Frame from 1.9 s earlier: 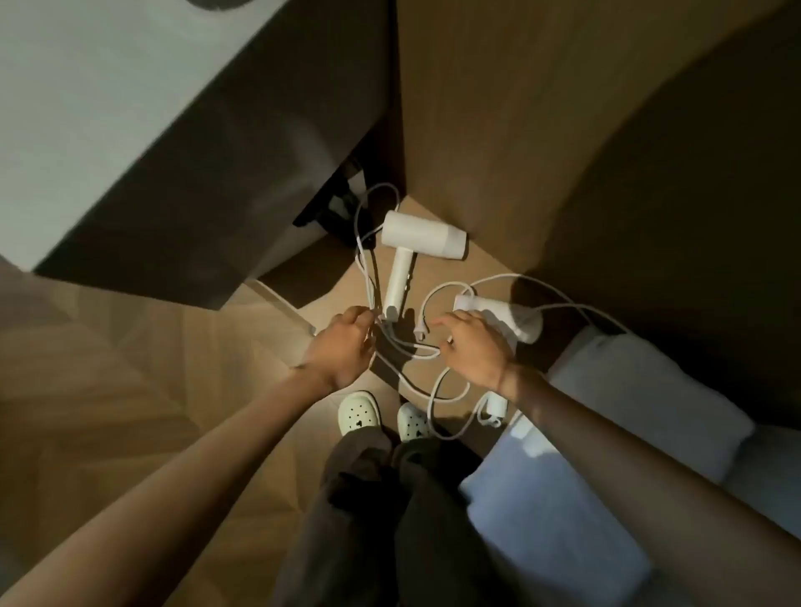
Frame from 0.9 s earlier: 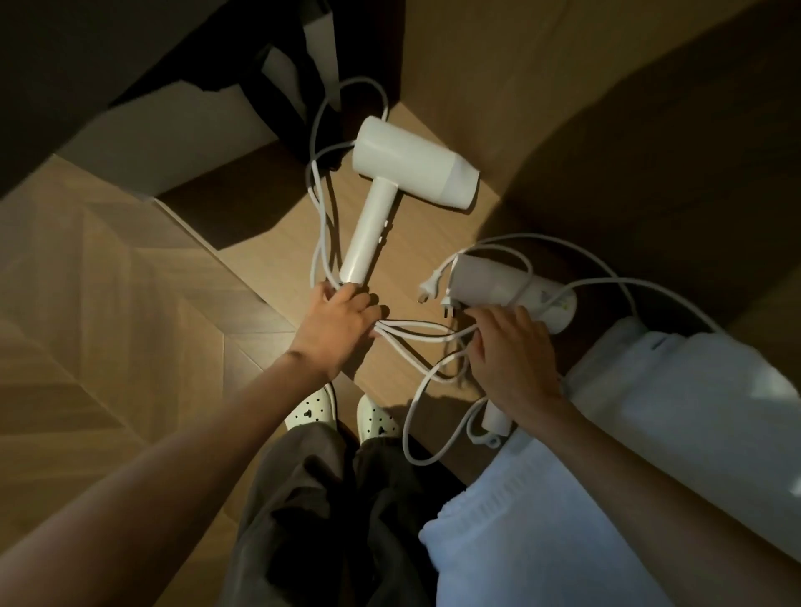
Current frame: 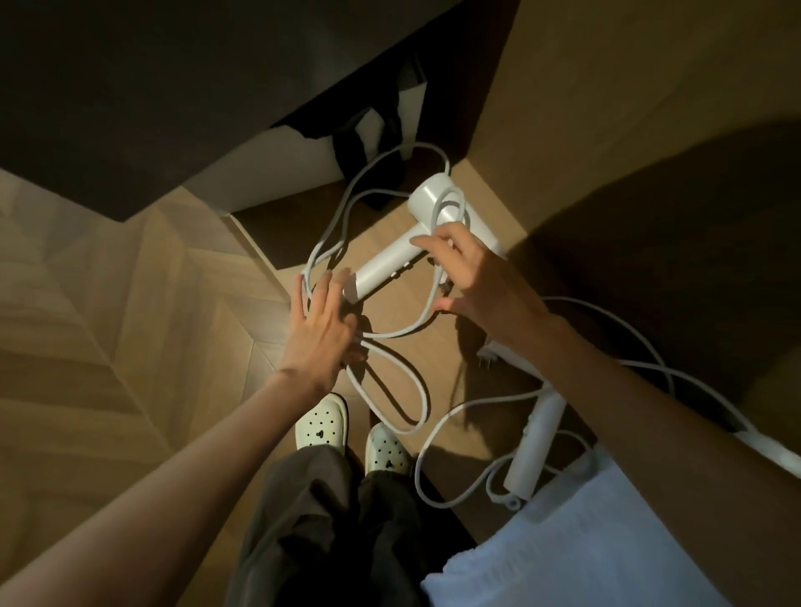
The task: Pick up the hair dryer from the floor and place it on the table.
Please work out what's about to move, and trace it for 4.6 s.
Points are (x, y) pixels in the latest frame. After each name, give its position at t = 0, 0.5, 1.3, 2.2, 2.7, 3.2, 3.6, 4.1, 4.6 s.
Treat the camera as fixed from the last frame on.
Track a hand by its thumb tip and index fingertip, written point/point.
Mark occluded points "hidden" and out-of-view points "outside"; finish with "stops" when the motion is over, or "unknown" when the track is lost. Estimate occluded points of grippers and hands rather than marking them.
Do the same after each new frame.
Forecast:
white folding hair dryer with cord: (428, 228) (425, 230) (449, 255) outside hidden hidden hidden hidden hidden
left hand: (363, 346)/(356, 321) (358, 327)/(360, 318) (331, 359)/(331, 292) unknown
right hand: (438, 306)/(421, 246) (416, 246)/(407, 238) (441, 276)/(426, 250) unknown

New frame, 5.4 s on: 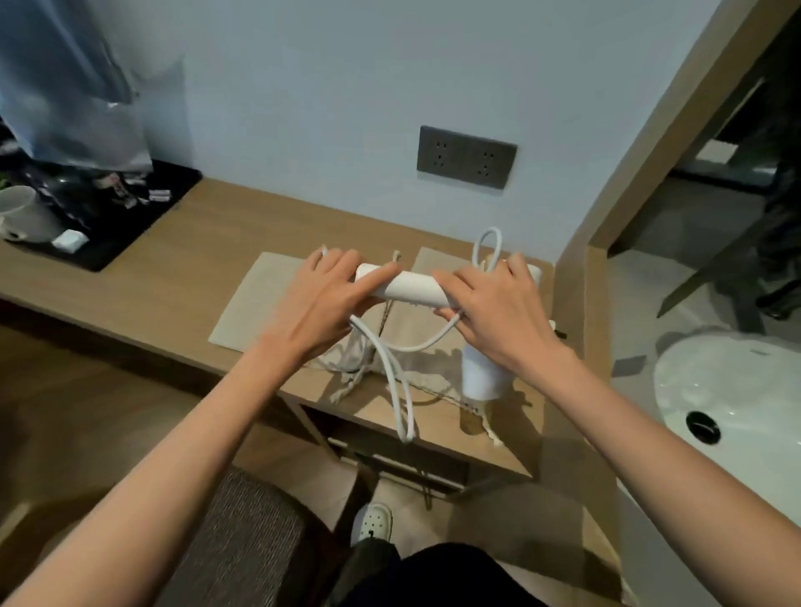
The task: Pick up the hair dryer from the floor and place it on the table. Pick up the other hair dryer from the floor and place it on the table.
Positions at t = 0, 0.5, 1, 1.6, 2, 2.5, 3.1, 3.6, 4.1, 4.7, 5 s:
white folding hair dryer with cord: (463, 300) (430, 319) (423, 326) (436, 332) (436, 332) (436, 332) hidden hidden hidden hidden hidden
left hand: (377, 284)/(393, 258) (350, 296)/(365, 275) (339, 306)/(369, 272) (421, 308)/(438, 283) (593, 469)/(628, 436) outside unknown
right hand: (445, 309)/(448, 274) (403, 315)/(412, 297) (418, 312)/(405, 290) (486, 322)/(481, 300) (689, 533)/(679, 495) outside unknown

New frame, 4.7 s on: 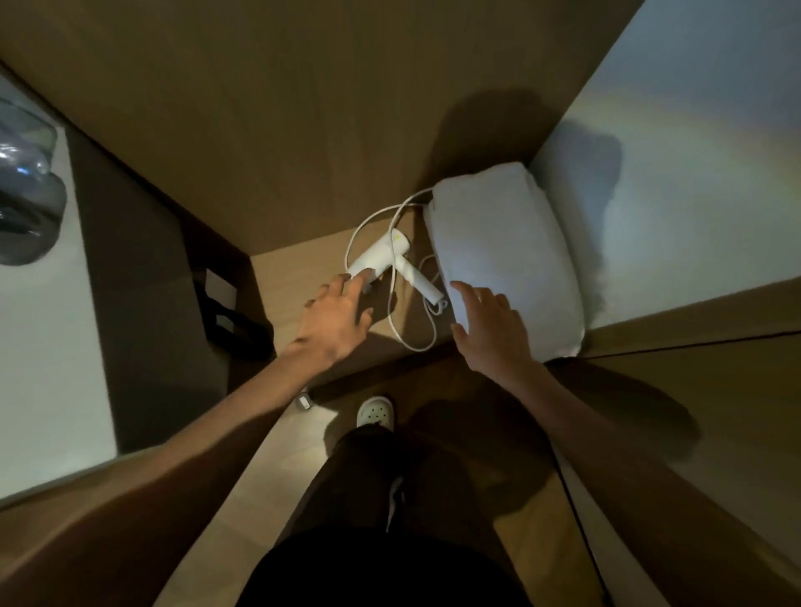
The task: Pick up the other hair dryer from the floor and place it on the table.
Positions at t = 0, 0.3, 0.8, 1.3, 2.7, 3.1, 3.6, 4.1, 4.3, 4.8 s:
white hair dryer with cord: (386, 257) (386, 257) (386, 257) (385, 255) (358, 236) (348, 233) (376, 507) outside outside hidden
left hand: (370, 307)/(367, 265) (386, 298)/(378, 260) (395, 291)/(372, 254) (395, 279)/(368, 240) (361, 275)/(320, 229) (358, 294)/(289, 224) outside/(266, 569) unknown
right hand: (453, 316)/(456, 278) (435, 306)/(433, 271) (418, 298)/(414, 267) (415, 289)/(416, 263) (402, 280)/(400, 246) (418, 289)/(413, 241) (497, 532)/(481, 480) outside outside unknown

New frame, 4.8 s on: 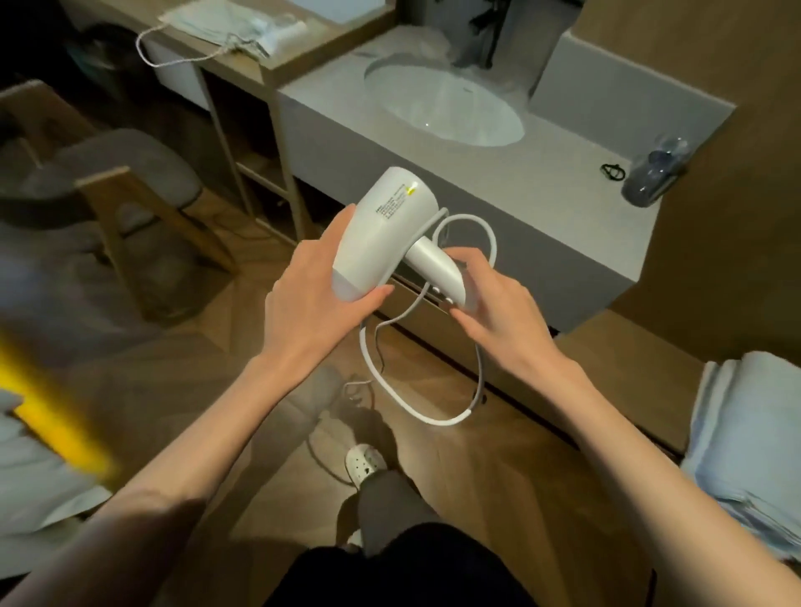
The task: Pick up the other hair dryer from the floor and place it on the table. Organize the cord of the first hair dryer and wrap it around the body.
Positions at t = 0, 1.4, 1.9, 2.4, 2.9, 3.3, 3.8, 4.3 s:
white hair dryer with cord: (393, 235) outside outside outside (316, 8) (318, 12) (319, 11) (314, 5)
left hand: (395, 286)/(349, 205) outside outside outside (308, 14)/outside (311, 18)/(312, 5) (310, 16)/(310, 5) outside
right hand: (448, 311)/(444, 254) outside outside outside (327, 23)/(334, 14) (326, 26)/(335, 20) (271, 17)/(273, 22) (276, 0)/(278, 6)

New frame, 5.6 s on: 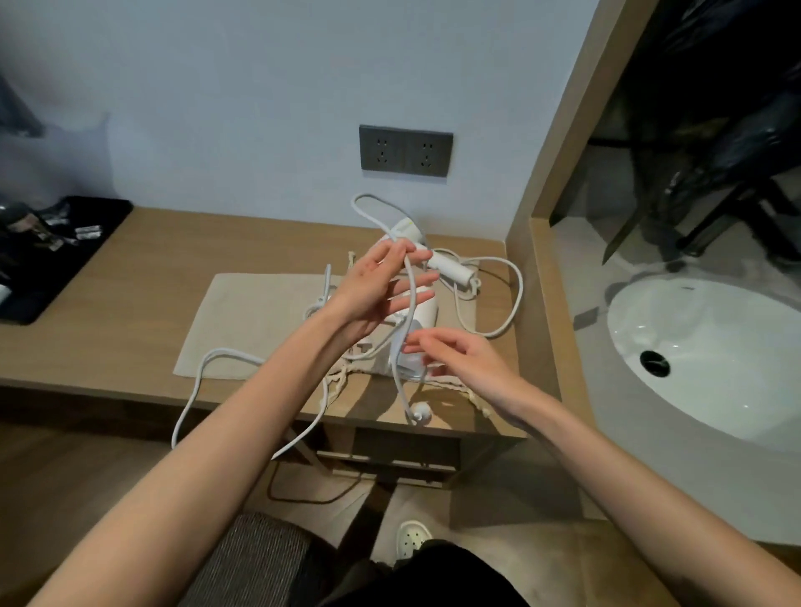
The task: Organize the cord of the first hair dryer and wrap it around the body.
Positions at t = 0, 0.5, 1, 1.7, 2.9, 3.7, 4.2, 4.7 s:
white folding hair dryer with cord: (411, 328) (411, 328) (411, 328) (411, 328) (411, 328) (389, 329) (287, 319) (275, 303)
left hand: (408, 243)/(417, 254) (443, 184)/(457, 191) (364, 219)/(365, 221) (356, 272)/(361, 273) (315, 267)/(322, 265) (259, 306)/(268, 299) (226, 313)/(238, 301) (229, 303)/(241, 278)
right hand: (420, 337)/(402, 335) (436, 318)/(419, 319) (435, 262)/(418, 263) (407, 292)/(402, 291) (329, 283)/(335, 264) (336, 338)/(331, 325) (262, 352)/(253, 332) (278, 353)/(239, 341)

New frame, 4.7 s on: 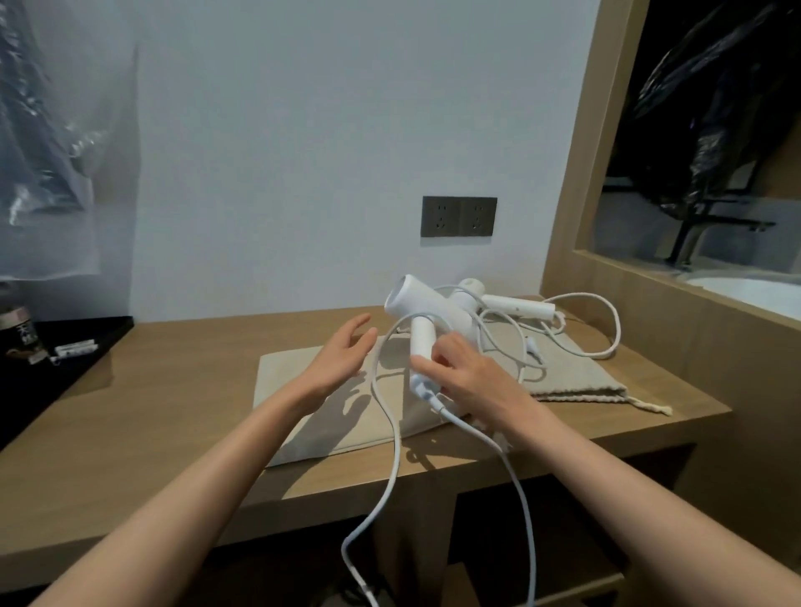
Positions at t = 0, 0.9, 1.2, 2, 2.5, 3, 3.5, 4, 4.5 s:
white folding hair dryer with cord: (428, 319) (322, 309) (275, 290) (291, 275) (298, 309) (311, 309) (314, 313) (324, 327) (313, 317)
left hand: (377, 326)/(371, 309) (312, 297)/(289, 301) (262, 282)/(233, 288) (302, 278)/(267, 253) (309, 286)/(293, 285) (316, 294)/(315, 287) (317, 289)/(312, 289) (332, 305)/(315, 298) (309, 291)/(302, 284)
right hand: (439, 386)/(409, 361) (391, 321)/(371, 292) (387, 313)/(396, 333) (318, 306)/(326, 313) (337, 325)/(331, 307) (353, 320)/(339, 295) (347, 309)/(343, 276) (341, 310)/(349, 276) (380, 404)/(393, 405)

